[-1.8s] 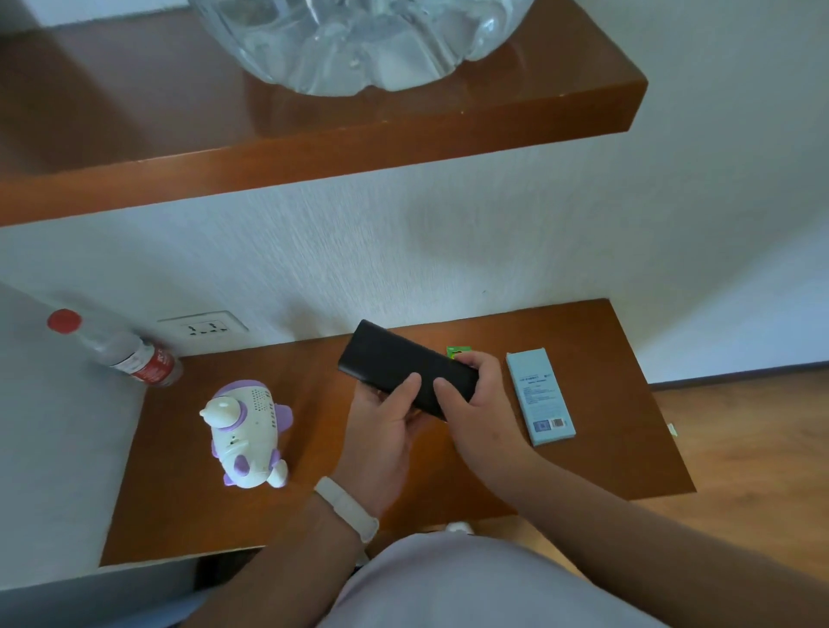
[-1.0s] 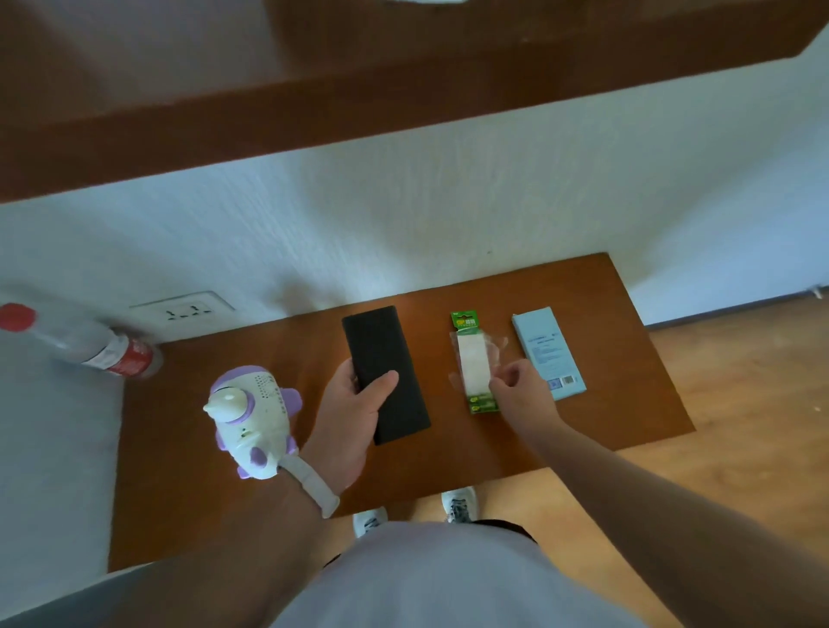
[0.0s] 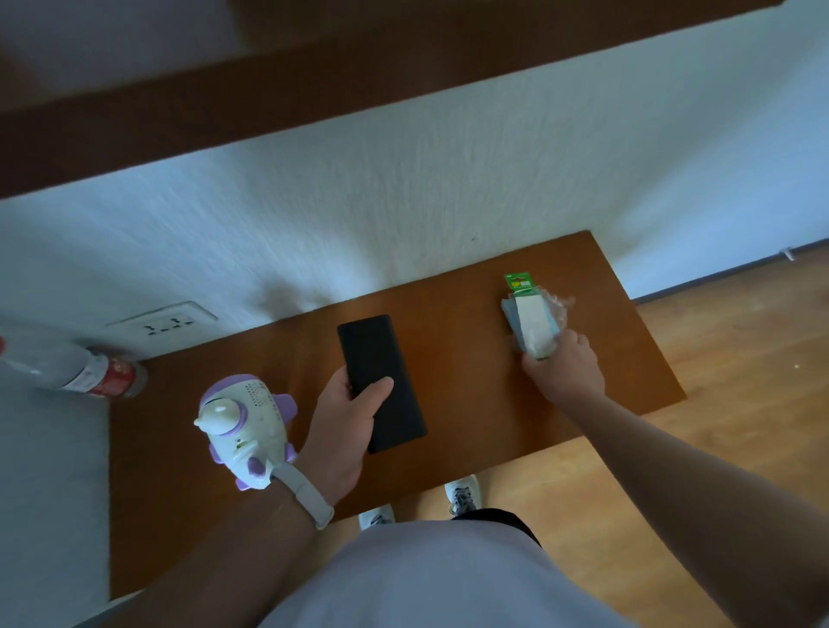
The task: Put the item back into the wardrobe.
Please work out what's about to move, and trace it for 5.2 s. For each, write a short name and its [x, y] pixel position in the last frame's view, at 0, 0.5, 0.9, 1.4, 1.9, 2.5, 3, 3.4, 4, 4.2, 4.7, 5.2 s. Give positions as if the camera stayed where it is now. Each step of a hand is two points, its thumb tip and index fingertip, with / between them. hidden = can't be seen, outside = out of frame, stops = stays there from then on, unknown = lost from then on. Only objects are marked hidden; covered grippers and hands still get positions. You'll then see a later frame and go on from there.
black power bank: [381, 382] [403, 385] [406, 386] [409, 385] [417, 382] [436, 371] [453, 380] [563, 418] outside outside outside outside
green and white battery pack: [534, 324] [555, 323] [559, 323] [566, 324] [587, 327] [632, 341] [646, 470] outside hidden hidden hidden outside
light blue box: [521, 326] [521, 326] [521, 326] [546, 337] [549, 345] [575, 343] [606, 411] [753, 514] outside outside outside outside
left hand: [389, 379]/[384, 362] [411, 378]/[403, 363] [412, 378]/[404, 366] [414, 375]/[406, 364] [423, 371]/[417, 360] [444, 359]/[440, 346] [463, 379]/[471, 359] [577, 419]/[587, 397] outside outside outside outside
right hand: [523, 355]/[556, 341] [526, 360]/[558, 334] [519, 363]/[561, 338] [526, 369]/[566, 342] [537, 371]/[562, 356] [560, 358]/[568, 355] [585, 427]/[589, 412] [697, 511]/[694, 488] outside outside outside outside

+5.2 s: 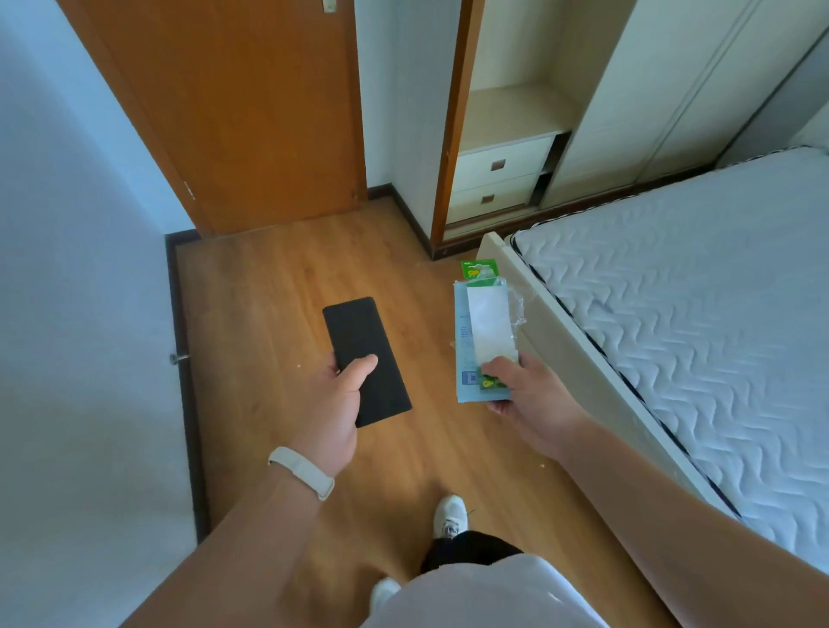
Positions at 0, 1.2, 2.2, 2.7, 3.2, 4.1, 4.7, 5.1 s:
black power bank: [367, 361] [417, 129] [476, 72] [511, 45] [514, 41] [524, 41] [521, 67] [503, 95]
green and white battery pack: [490, 324] [489, 132] [523, 76] [551, 61] [559, 55] [558, 38] [547, 68] [530, 90]
light blue box: [481, 341] [482, 151] [514, 92] [542, 77] [549, 71] [549, 52] [541, 82] [526, 102]
left hand: [376, 358]/[375, 348] [424, 124]/[422, 127] [481, 67]/[479, 68] [514, 41]/[513, 42] [519, 36]/[515, 39] [527, 38]/[526, 38] [524, 65]/[520, 67] [505, 93]/[502, 93]
right hand: [481, 366]/[479, 360] [476, 145]/[481, 154] [511, 85]/[512, 90] [540, 68]/[540, 75] [547, 62]/[547, 68] [550, 45]/[549, 51] [548, 73]/[547, 80] [531, 96]/[532, 100]

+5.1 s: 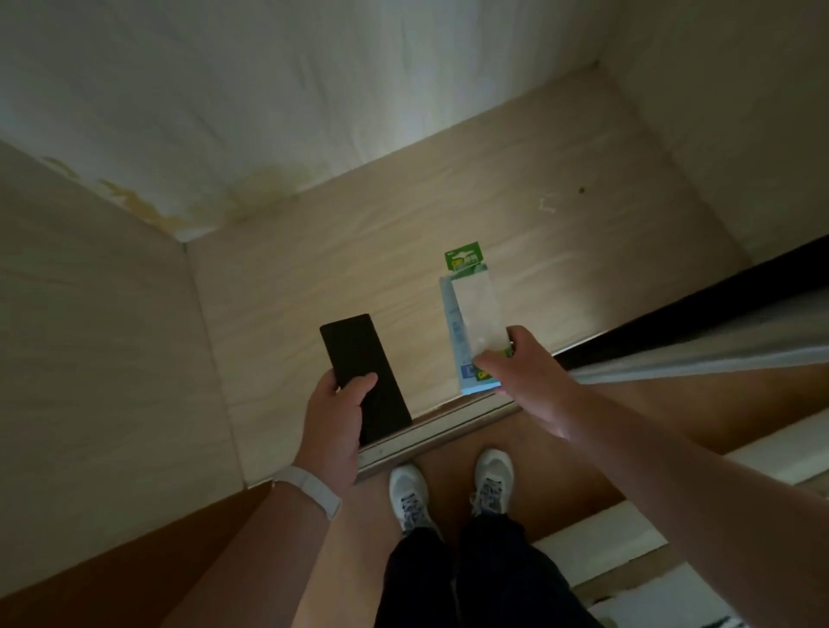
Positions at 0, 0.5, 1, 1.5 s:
black power bank: [365, 378] [350, 351] [350, 330] [351, 336]
green and white battery pack: [479, 311] [407, 297] [404, 294] [431, 274]
light blue box: [470, 331] [410, 314] [401, 312] [401, 312]
left hand: [370, 373]/[365, 360] [355, 345]/[350, 335] [355, 324]/[348, 316] [357, 329]/[350, 324]
right hand: [472, 356]/[484, 341] [406, 335]/[418, 323] [413, 330]/[431, 322] [446, 308]/[456, 303]

